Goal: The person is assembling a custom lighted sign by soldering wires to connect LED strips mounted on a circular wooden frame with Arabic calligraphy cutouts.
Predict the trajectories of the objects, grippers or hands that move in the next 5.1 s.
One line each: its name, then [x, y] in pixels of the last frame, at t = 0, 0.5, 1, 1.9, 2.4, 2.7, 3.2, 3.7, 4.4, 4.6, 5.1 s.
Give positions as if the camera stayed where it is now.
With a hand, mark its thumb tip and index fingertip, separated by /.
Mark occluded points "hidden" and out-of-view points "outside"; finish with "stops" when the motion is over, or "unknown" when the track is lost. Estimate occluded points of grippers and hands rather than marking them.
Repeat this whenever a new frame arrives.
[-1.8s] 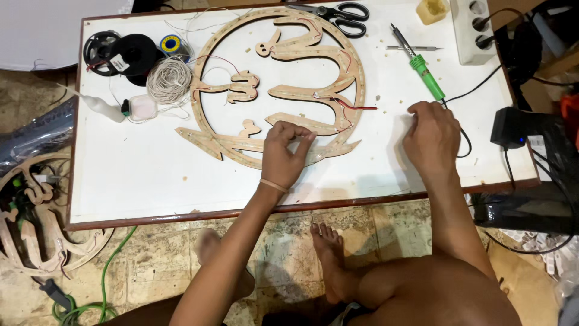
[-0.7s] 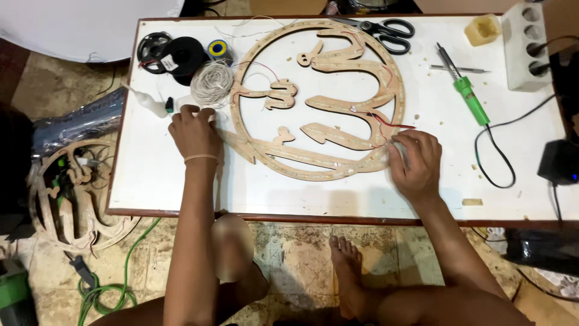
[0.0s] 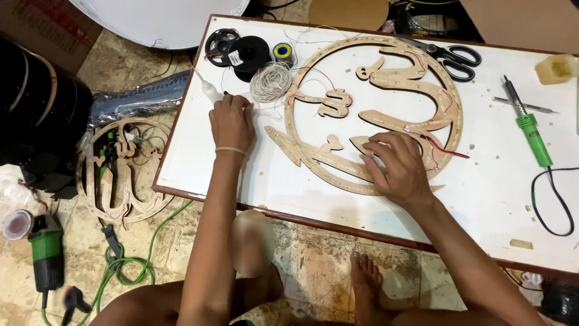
black spool with white label: [249, 55] [249, 55] [249, 55] [249, 55] [237, 80] [240, 74] [243, 75] [246, 79] stops
thin loose wire strand: [264, 110] [348, 139] [348, 142] [325, 137] [304, 128] [319, 138] [346, 140] [305, 159] [313, 162] [314, 167] [313, 171]
left hand: [249, 106]/[247, 108] [338, 129]/[336, 128] [338, 116]/[338, 117] [323, 80]/[321, 67] [255, 102]/[252, 79] [250, 88]/[256, 71] [258, 87]/[258, 73] [430, 190]/[427, 175] [405, 186]/[402, 186] [408, 195]/[401, 181] [414, 201]/[403, 175]
right hand: [364, 156]/[365, 147] [387, 155]/[386, 141] [386, 160]/[383, 148] [368, 157]/[363, 144] [338, 131]/[334, 133] [369, 154]/[361, 162] [461, 157]/[456, 155] [414, 188]/[410, 192] [425, 187]/[422, 187] [469, 177]/[468, 174] [528, 138]/[548, 125]

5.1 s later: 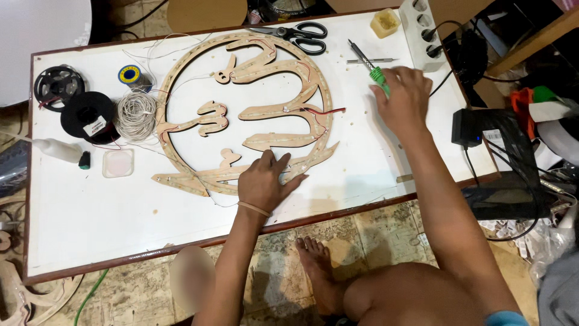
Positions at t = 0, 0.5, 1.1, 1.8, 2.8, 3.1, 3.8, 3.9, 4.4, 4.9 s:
green soldering iron: [377, 76] [377, 76] [378, 77] [399, 79] [380, 146] [364, 148] [358, 171] stops
thin loose wire strand: [201, 187] [190, 186] [190, 183] [188, 186] [185, 188] [188, 187] stops
left hand: [305, 176]/[289, 156] [300, 170]/[281, 158] [301, 169]/[284, 150] [276, 154]/[275, 155] [282, 170]/[281, 170] [283, 170]/[284, 171] stops
right hand: [376, 87]/[384, 72] [321, 60]/[317, 59] [373, 75]/[381, 67] [415, 98]/[417, 97] [409, 129]/[402, 137] [390, 142]/[376, 149] [371, 166]/[374, 171] stops

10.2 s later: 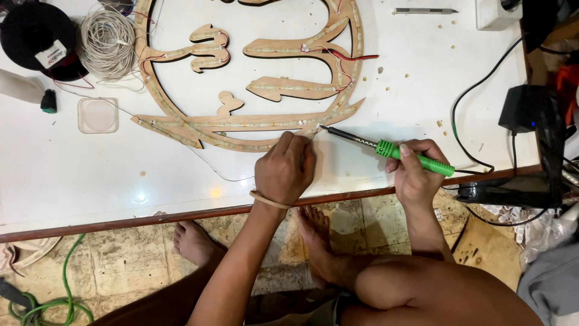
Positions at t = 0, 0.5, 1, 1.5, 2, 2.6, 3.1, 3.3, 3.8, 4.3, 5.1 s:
green soldering iron: [385, 149] [386, 149] [386, 149] [387, 148] [387, 148] [386, 149] [394, 147] [397, 144] [400, 140] [439, 99] [445, 36]
thin loose wire strand: [189, 149] [190, 148] [190, 149] [190, 149] [190, 148] [191, 149] [191, 148] [191, 149] [189, 156] [176, 166] [189, 164]
right hand: [403, 148]/[404, 151] [403, 148]/[405, 150] [403, 148]/[405, 150] [404, 148]/[405, 150] [404, 149]/[406, 151] [404, 148]/[405, 150] [412, 147]/[413, 149] [415, 146]/[416, 149] [422, 139]/[420, 145] [476, 102]/[452, 103] [467, 46]/[443, 51]

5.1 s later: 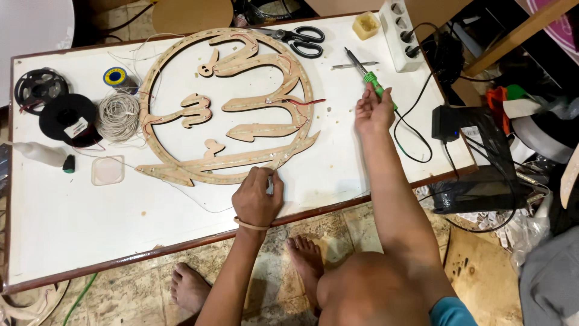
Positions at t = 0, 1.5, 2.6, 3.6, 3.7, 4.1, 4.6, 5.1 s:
thin loose wire strand: [181, 190] [187, 222] [159, 210] [166, 214] stops
left hand: [273, 174]/[273, 176] [179, 70]/[159, 62] [265, 163]/[270, 152] [278, 167]/[282, 167] [279, 166]/[283, 166] [278, 164]/[283, 165] [272, 164]/[274, 166] [273, 164]/[277, 165]
right hand: [389, 85]/[375, 91] [284, 140]/[283, 130] [286, 160]/[281, 148] [286, 165]/[296, 160] [287, 165]/[297, 160] [286, 164]/[297, 165] [300, 166]/[305, 164] [279, 165]/[290, 155]

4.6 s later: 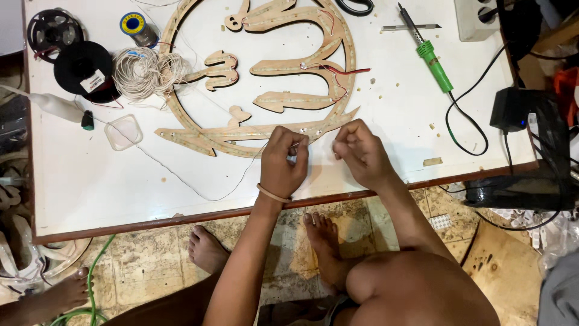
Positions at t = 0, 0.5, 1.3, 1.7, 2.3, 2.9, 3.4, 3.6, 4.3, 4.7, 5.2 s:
green soldering iron: [426, 51] [426, 51] [426, 51] [426, 50] [425, 49] [426, 48] [451, 51] [470, 54] [402, 112] [386, 128] [385, 128]
left hand: [304, 138]/[306, 141] [305, 139]/[309, 141] [296, 131]/[295, 131] [302, 134]/[301, 134] [298, 133]/[299, 134] [295, 134]/[296, 134] [294, 133]/[294, 134] [298, 135]/[298, 134] [311, 136]/[309, 137] stops
right hand: [335, 144]/[341, 141] [311, 140]/[325, 130] [389, 107]/[390, 109] [442, 83]/[461, 73] [436, 75]/[444, 75] [440, 69]/[444, 71] [494, 42]/[505, 34] [521, 52]/[542, 61] [435, 107]/[420, 113] [415, 119]/[407, 126] [413, 119]/[406, 125]

